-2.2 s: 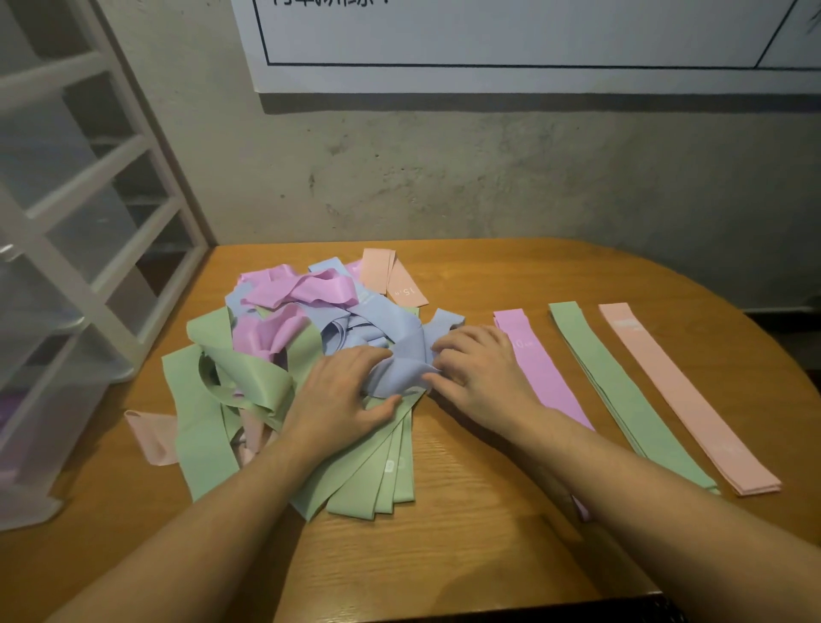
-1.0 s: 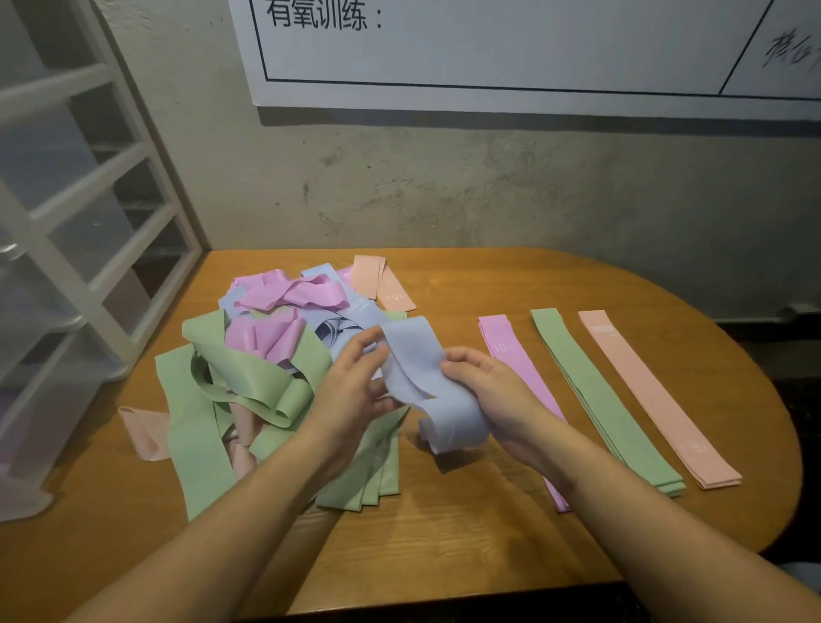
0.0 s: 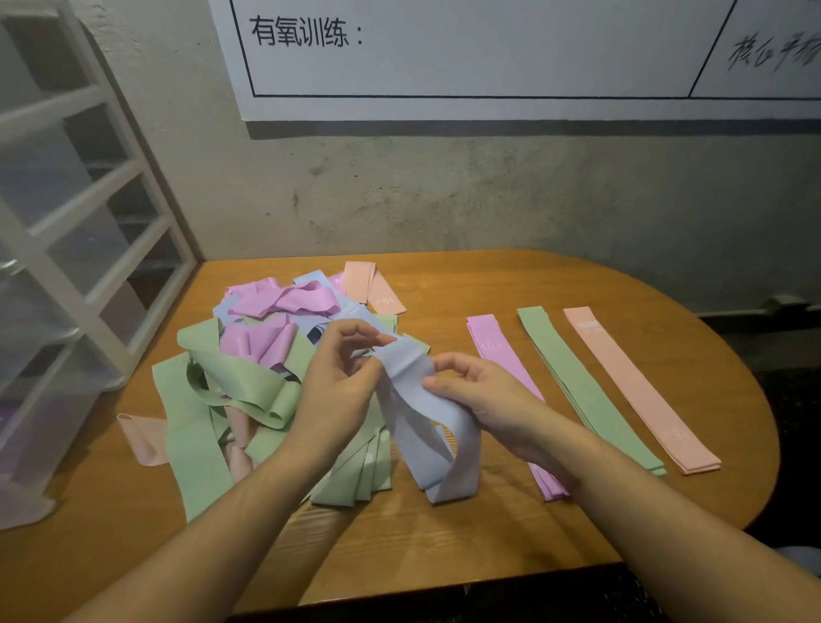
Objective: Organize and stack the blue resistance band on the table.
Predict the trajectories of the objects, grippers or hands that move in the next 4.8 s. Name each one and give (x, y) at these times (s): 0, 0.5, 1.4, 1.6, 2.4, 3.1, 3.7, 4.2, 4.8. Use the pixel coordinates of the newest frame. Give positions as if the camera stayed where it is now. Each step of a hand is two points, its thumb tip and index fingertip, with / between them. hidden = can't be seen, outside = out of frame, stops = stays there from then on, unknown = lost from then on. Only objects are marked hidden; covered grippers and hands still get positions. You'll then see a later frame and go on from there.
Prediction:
blue resistance band: (426, 417) (454, 426) (473, 369) (481, 366) (489, 385) (496, 396) (468, 431) stops
blue resistance band: (359, 316) (359, 316) (359, 316) (359, 316) (359, 316) (359, 316) (359, 316) (359, 316) (381, 349)
left hand: (373, 361)/(381, 341) (426, 372)/(441, 348) (420, 296)/(433, 295) (404, 285)/(418, 279) (432, 334)/(432, 315) (459, 369)/(472, 354) (386, 387)/(401, 369) (376, 397)/(380, 385) (379, 398)/(373, 387)
right hand: (420, 382)/(415, 376) (446, 350)/(445, 346) (457, 394)/(451, 403) (466, 384)/(459, 398) (468, 418)/(474, 367) (467, 443)/(480, 405) (453, 423)/(458, 396) (411, 384)/(403, 363) (392, 373)/(405, 378)

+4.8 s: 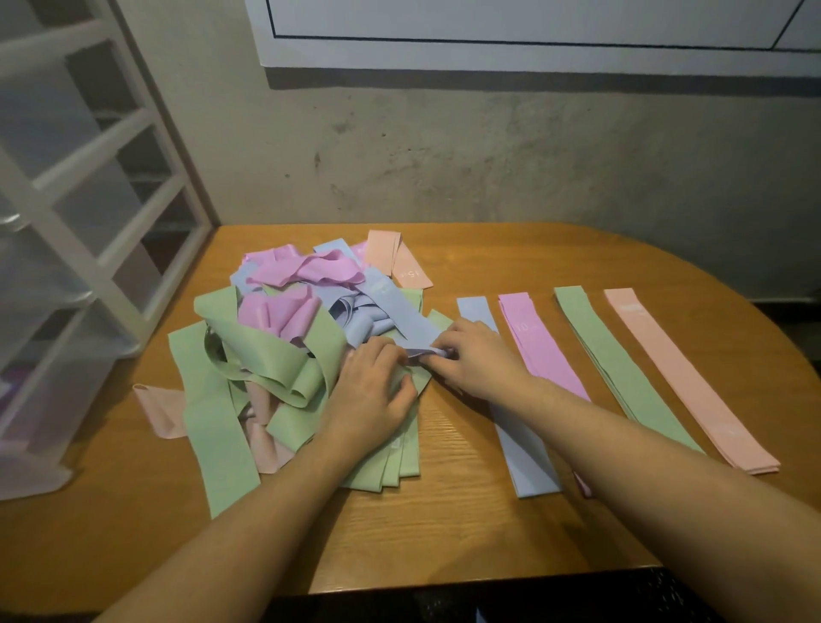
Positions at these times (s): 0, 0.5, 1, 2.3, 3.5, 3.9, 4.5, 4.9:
blue resistance band: (410, 326) (423, 343) (447, 382) (433, 405) (461, 397) (464, 385) (452, 363) (462, 374)
left hand: (407, 378)/(401, 367) (421, 368)/(409, 355) (429, 371)/(417, 376) (429, 365)/(425, 361) (474, 334)/(467, 311) (465, 325)/(451, 286) (426, 269)/(421, 264) (421, 303)/(407, 279)
right hand: (421, 352)/(433, 358) (418, 362)/(425, 362) (436, 329)/(433, 352) (461, 327)/(454, 326) (475, 315)/(444, 321) (476, 322)/(449, 330) (453, 373)/(446, 363) (468, 393)/(469, 384)

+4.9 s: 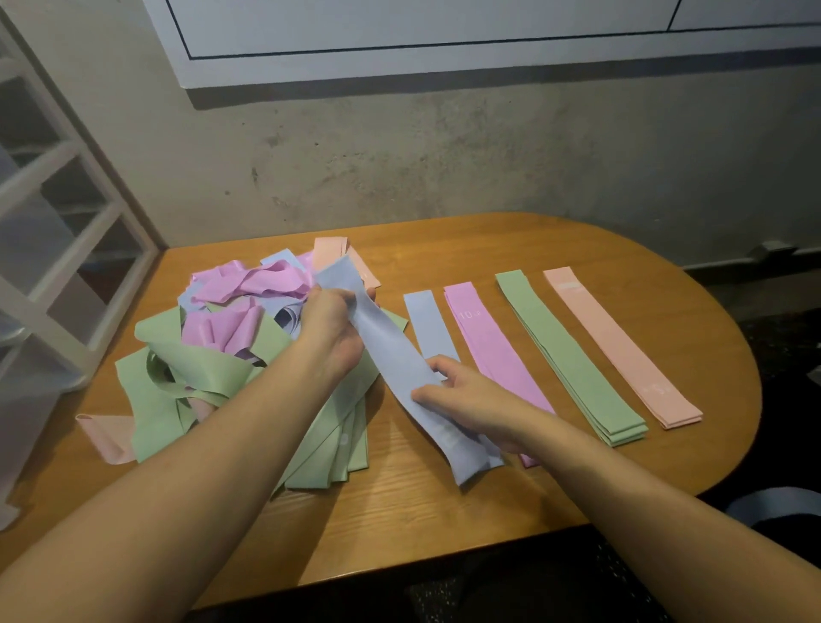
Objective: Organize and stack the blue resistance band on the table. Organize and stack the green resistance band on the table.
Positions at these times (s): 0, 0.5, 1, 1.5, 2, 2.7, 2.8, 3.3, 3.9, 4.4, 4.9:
blue resistance band: (400, 366) (446, 361) (457, 373) (460, 378) (460, 391) (461, 399) (459, 399) (451, 389) (450, 414) stops
green resistance band: (336, 405) (336, 405) (336, 405) (336, 405) (336, 405) (336, 405) (336, 405) (336, 405) (336, 405) (377, 359) (386, 365)
left hand: (358, 303)/(344, 281) (413, 299)/(410, 289) (417, 302)/(416, 289) (431, 339)/(439, 318) (435, 389)/(450, 383) (444, 421)/(452, 405) (442, 420)/(450, 406) (399, 381)/(411, 368) (379, 378)/(377, 366) (378, 379)/(377, 369) (385, 381)/(378, 342)
right hand: (405, 383)/(407, 374) (438, 386)/(441, 370) (452, 394)/(454, 366) (458, 401)/(456, 371) (463, 459)/(458, 394) (470, 463)/(457, 423) (468, 463)/(455, 423) (442, 424)/(437, 410) (406, 379)/(397, 366) (399, 361)/(388, 359) (418, 342)/(406, 333)

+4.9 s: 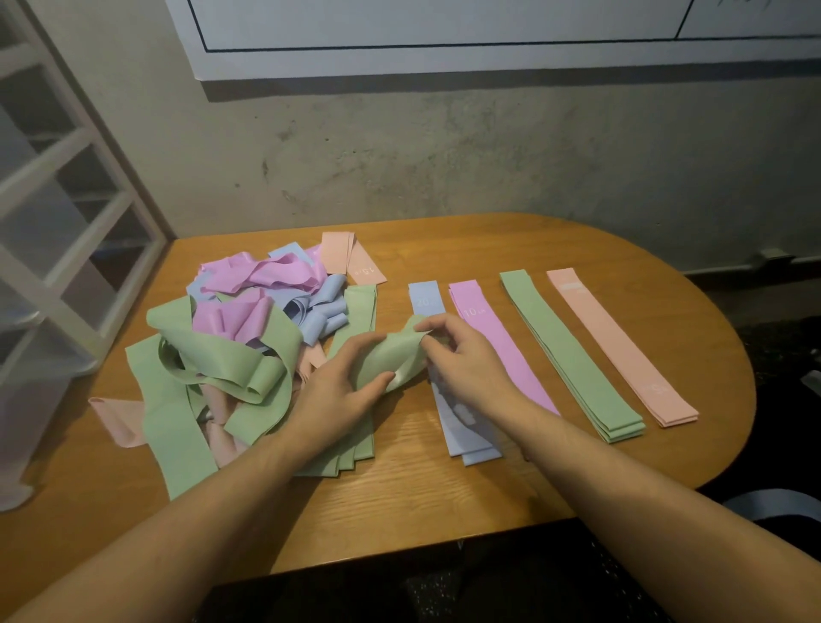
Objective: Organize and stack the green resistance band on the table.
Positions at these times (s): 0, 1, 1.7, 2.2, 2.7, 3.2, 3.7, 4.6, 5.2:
green resistance band: (391, 358) (394, 362) (414, 390) (420, 393) (412, 383) (404, 363) (416, 358) (451, 361) (454, 363)
left hand: (392, 373)/(386, 335) (372, 378)/(375, 353) (419, 372)/(393, 336) (421, 359)/(391, 349) (407, 350)/(425, 336) (367, 304)/(402, 298) (385, 277)/(400, 287) (429, 278)/(429, 290) (430, 329)/(430, 312)
right hand: (424, 336)/(413, 327) (412, 338)/(407, 307) (415, 328)/(418, 318) (420, 328)/(421, 315) (421, 329)/(421, 318) (392, 356)/(388, 353) (417, 367)/(412, 366) (446, 363)/(447, 332) (459, 381)/(459, 346)

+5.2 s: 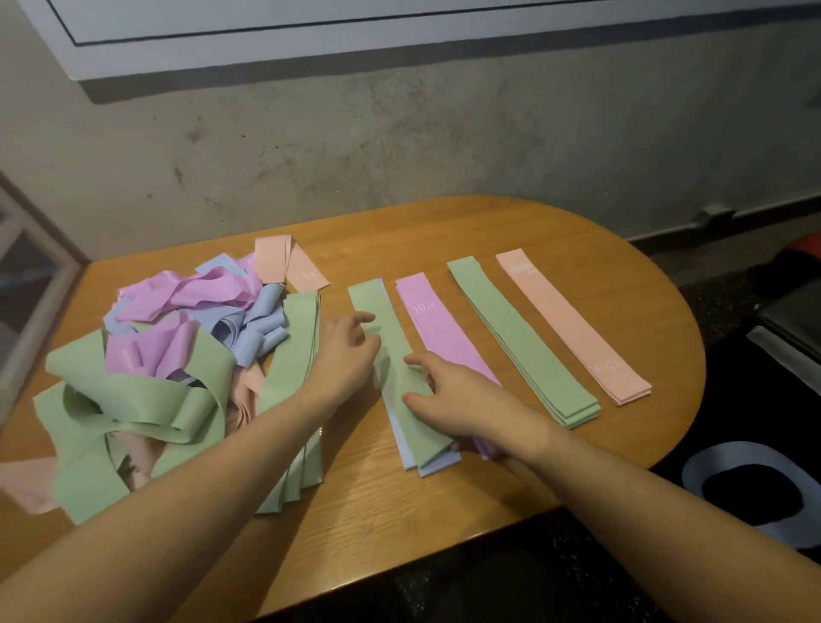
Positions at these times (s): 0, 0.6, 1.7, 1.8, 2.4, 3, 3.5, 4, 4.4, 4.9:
green resistance band: (399, 370) (403, 369) (517, 334) stops
green resistance band: (290, 366) (290, 366) (290, 366) (290, 366) (290, 366) (290, 366) (297, 404) (305, 408) (341, 391) (365, 395)
left hand: (375, 333)/(374, 315) (389, 363)/(383, 366) (470, 284)/(467, 257) (465, 286)/(465, 257) (422, 297)/(446, 285) (268, 370)/(270, 348) (284, 398)/(271, 396) (289, 378)/(282, 373) (278, 369)/(270, 332) (280, 343)/(290, 340)
right hand: (406, 388)/(406, 349) (434, 386)/(405, 359) (560, 365)/(533, 336) (560, 371)/(538, 341) (491, 366)/(480, 344) (319, 386)/(313, 371) (276, 395)/(306, 394) (273, 336)/(290, 362) (326, 354)/(302, 342) (366, 375)/(340, 372)

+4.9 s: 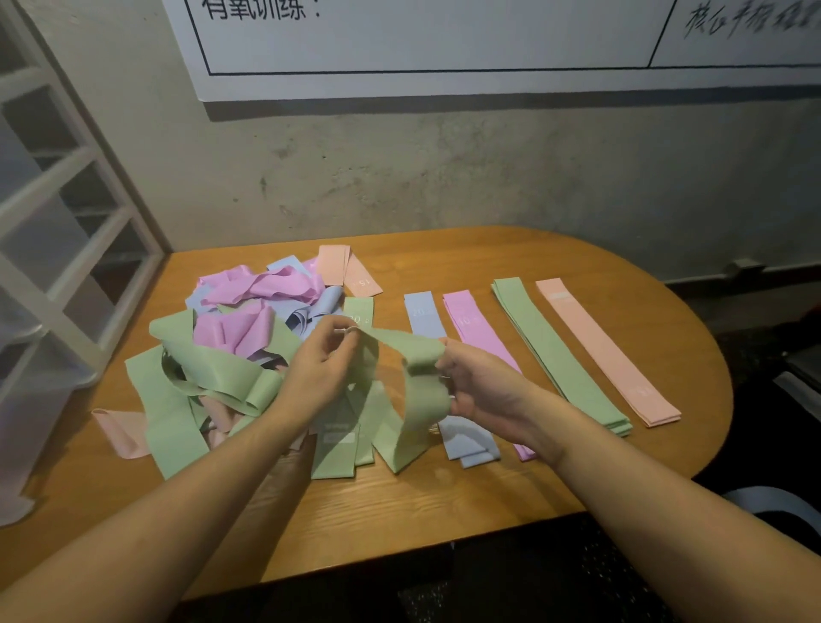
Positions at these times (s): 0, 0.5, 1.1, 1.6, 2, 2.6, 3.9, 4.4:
green resistance band: (413, 392) (411, 399) (421, 398) (416, 384) (403, 369) (394, 383) (532, 342) (537, 362)
left hand: (355, 333)/(363, 331) (375, 316)/(391, 318) (385, 320)/(428, 327) (406, 333)/(420, 312) (379, 301)/(406, 293) (350, 299)/(374, 301) (500, 265)/(502, 264) (515, 278)/(517, 274)
right hand: (432, 365)/(407, 362) (412, 341)/(405, 354) (426, 333)/(425, 309) (426, 317)/(427, 324) (403, 359)/(398, 376) (397, 384)/(394, 391) (582, 346)/(575, 362) (585, 381)/(574, 359)

